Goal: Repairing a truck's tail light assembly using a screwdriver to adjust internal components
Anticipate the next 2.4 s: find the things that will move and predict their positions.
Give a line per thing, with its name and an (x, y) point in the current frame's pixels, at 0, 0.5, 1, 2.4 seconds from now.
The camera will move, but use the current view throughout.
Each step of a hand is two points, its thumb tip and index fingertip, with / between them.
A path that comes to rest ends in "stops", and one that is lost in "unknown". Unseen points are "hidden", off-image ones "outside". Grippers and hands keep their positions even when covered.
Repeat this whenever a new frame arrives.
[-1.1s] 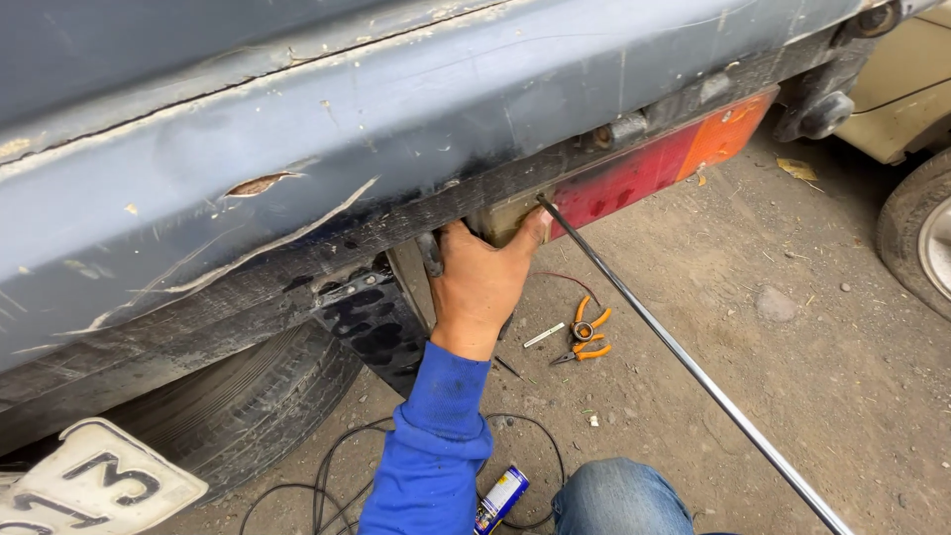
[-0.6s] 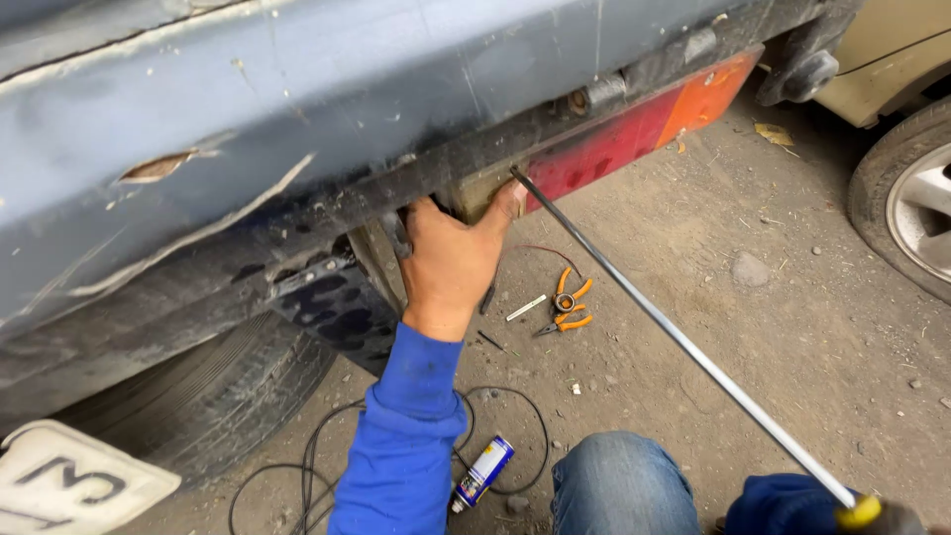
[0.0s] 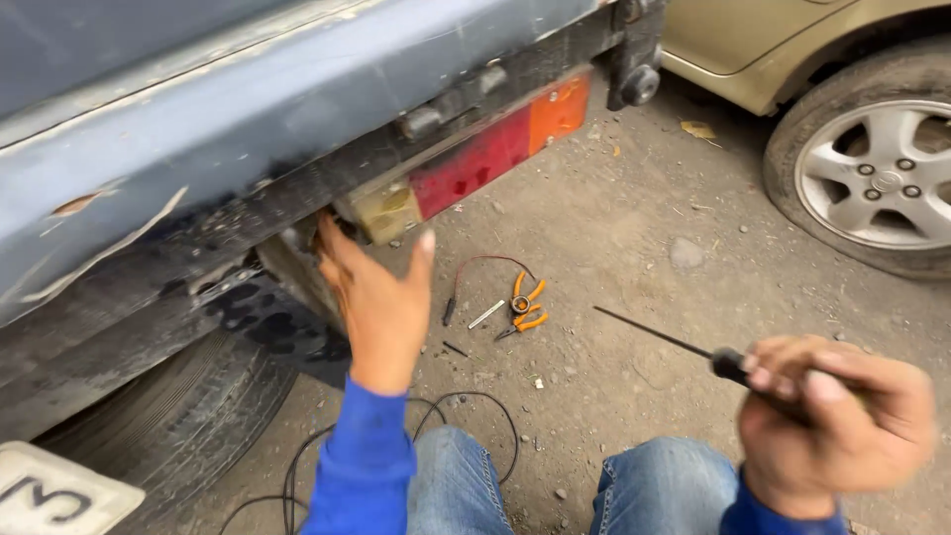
long screwdriver with black and yellow handle: (707, 357) (535, 362) (466, 398) (479, 409)
left hand: (428, 238)/(323, 217) (547, 351)/(547, 352) (490, 402)/(478, 386) (441, 458)/(436, 459)
right hand: (809, 382)/(830, 372) (653, 390)/(652, 334) (666, 430)/(665, 403) (608, 422)/(614, 407)

